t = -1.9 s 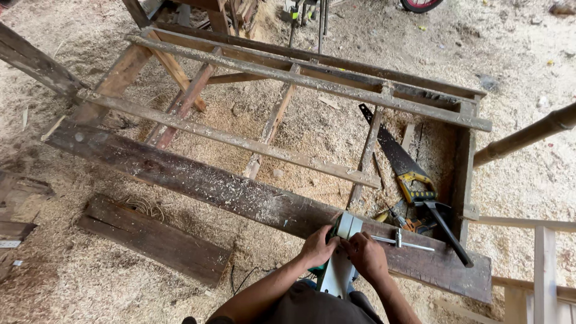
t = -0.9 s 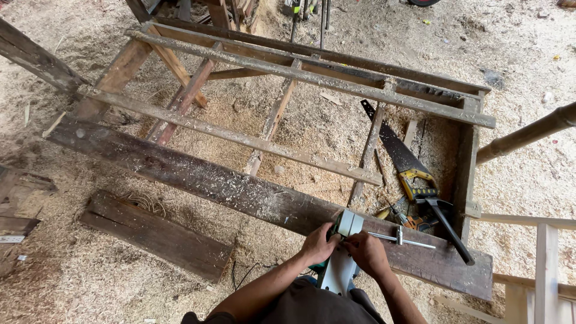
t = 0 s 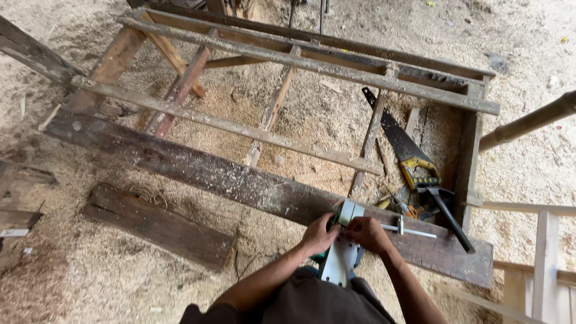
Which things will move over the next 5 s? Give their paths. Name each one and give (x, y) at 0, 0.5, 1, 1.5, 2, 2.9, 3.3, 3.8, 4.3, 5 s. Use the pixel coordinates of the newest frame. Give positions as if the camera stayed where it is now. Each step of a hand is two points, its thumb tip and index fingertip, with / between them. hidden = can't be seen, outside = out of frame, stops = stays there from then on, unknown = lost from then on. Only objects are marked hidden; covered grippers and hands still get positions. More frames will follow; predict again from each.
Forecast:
small dark bolts: hidden hidden hidden (372, 236) hidden hidden (437, 252) (434, 247) (430, 242) (430, 242)
left hand: (339, 226)/(332, 215) (346, 228)/(347, 223) (355, 230)/(353, 228) (352, 245)/(354, 238) (370, 247)/(370, 234) (338, 237)/(337, 230) (329, 237)/(330, 229) (333, 236)/(336, 234) (336, 223)/(334, 223) (332, 223)/(334, 223)
right hand: (346, 233)/(348, 233) (358, 225)/(356, 228) (360, 235)/(360, 231) (357, 248)/(358, 247) (404, 242)/(406, 242) (433, 245)/(435, 248) (435, 255)/(439, 248) (363, 249)/(366, 249) (351, 234)/(356, 234) (351, 234)/(354, 232)

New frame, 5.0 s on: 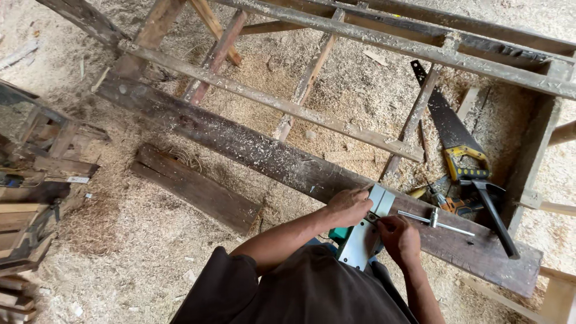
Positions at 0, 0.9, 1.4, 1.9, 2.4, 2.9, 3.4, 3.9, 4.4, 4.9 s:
slotted metal blade clamp plate: (372, 217) (369, 227) (369, 227) (370, 226) (369, 221) (370, 222) (370, 222) (369, 223) (372, 216) (326, 184)
left hand: (360, 209)/(362, 209) (351, 230)/(351, 212) (359, 229)/(359, 217) (359, 218)/(355, 214) (357, 219)/(358, 215) (359, 217)/(359, 216) (360, 217)/(358, 216) (362, 214)/(359, 213) (363, 206)/(361, 204) (318, 179)/(318, 177)
right hand: (380, 222)/(382, 220) (389, 236)/(382, 233) (388, 237)/(382, 231) (387, 234)/(386, 226) (378, 230)/(381, 229) (379, 231)/(382, 230) (379, 230)/(381, 228) (381, 230)/(384, 230) (384, 220)/(388, 222) (392, 238)/(392, 240)

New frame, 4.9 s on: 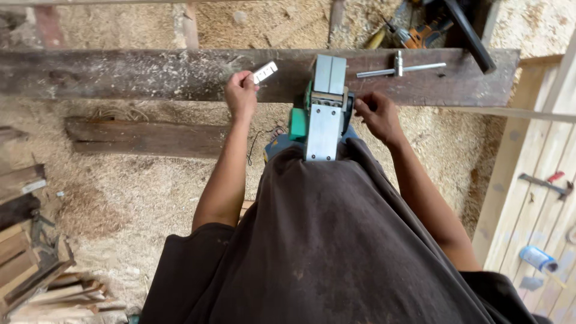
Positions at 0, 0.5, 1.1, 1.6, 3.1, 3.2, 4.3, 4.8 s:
metal T-handle socket wrench: (399, 67) (399, 67) (399, 67) (399, 67) (399, 67) (399, 67) (354, 76) (357, 86)
left hand: (252, 70)/(251, 68) (266, 84)/(261, 77) (318, 101)/(313, 100) (319, 97)/(314, 96) (316, 100)/(306, 82) (315, 98)/(309, 84) (325, 94)/(315, 78) (328, 93)/(314, 73)
right hand: (358, 101)/(359, 103) (351, 105)/(350, 93) (349, 98)/(352, 92) (338, 102)/(338, 97) (352, 94)/(350, 96) (351, 91)/(350, 99) (358, 81)/(356, 86) (350, 85)/(354, 89)

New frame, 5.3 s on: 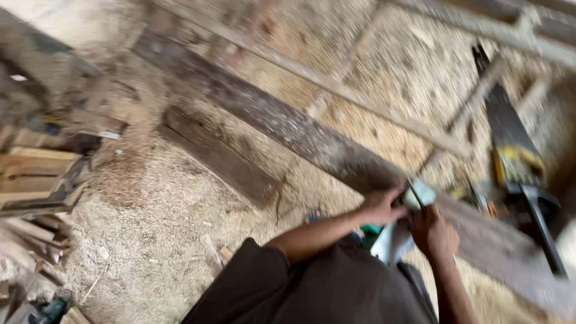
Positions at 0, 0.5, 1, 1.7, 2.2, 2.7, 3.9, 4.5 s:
metal T-handle socket wrench: (425, 212) (416, 201) (410, 206) (425, 207) (418, 211) (421, 207) (424, 199) (410, 200)
left hand: (408, 211)/(401, 182) (403, 202)/(397, 178) (407, 201)/(410, 178) (399, 209)/(397, 192) (398, 212)/(396, 194) (404, 219)/(404, 177) (394, 203)/(395, 187) (400, 200)/(402, 189)
right hand: (419, 211)/(425, 212) (408, 199)/(419, 206) (410, 212)/(397, 199) (421, 211)/(423, 207) (416, 212)/(419, 215) (412, 201)/(420, 208) (416, 204)/(421, 199) (399, 199)/(410, 205)

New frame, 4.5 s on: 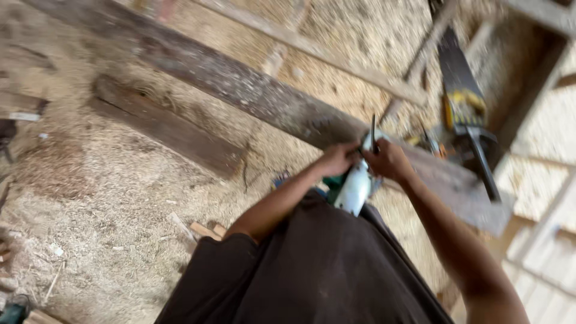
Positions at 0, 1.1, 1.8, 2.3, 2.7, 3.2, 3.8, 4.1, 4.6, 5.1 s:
metal T-handle socket wrench: (373, 151) (363, 144) (382, 158) (375, 156) (388, 157) (381, 162) (380, 159) (378, 157) (394, 162) (383, 165)
left hand: (363, 152)/(365, 142) (365, 173)/(368, 156) (357, 161)/(360, 141) (359, 162)/(360, 143) (364, 161)/(359, 144) (365, 164)/(359, 142) (360, 160)/(361, 142) (361, 160)/(362, 142) (364, 162)/(358, 143) (365, 163)/(359, 142)
right hand: (362, 151)/(372, 157) (343, 158)/(344, 143) (376, 157)/(374, 161) (368, 161)/(365, 157) (378, 161)/(383, 160) (374, 166)/(374, 164) (372, 158)/(377, 163) (368, 161)/(370, 163) (383, 166)/(388, 168) (382, 174)/(375, 170)

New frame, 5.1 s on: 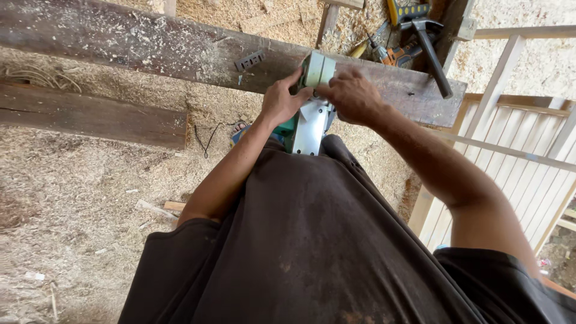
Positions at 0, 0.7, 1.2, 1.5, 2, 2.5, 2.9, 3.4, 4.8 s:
metal T-handle socket wrench: (329, 88) (329, 89) (364, 65) (363, 83) (370, 80) stops
left hand: (311, 91)/(299, 67) (310, 92)/(300, 69) (303, 92)/(291, 77) (302, 90)/(300, 91) (305, 87)/(301, 83) (305, 89)/(300, 82) (302, 88)/(302, 84) (304, 77)/(287, 66) (296, 81)/(288, 68)
right hand: (332, 98)/(324, 96) (317, 89)/(322, 90) (358, 74)/(360, 70) (352, 90)/(354, 82) (324, 94)/(324, 91) (323, 94)/(327, 92) (323, 94)/(324, 92) (315, 91)/(316, 87) (309, 93)/(310, 88)

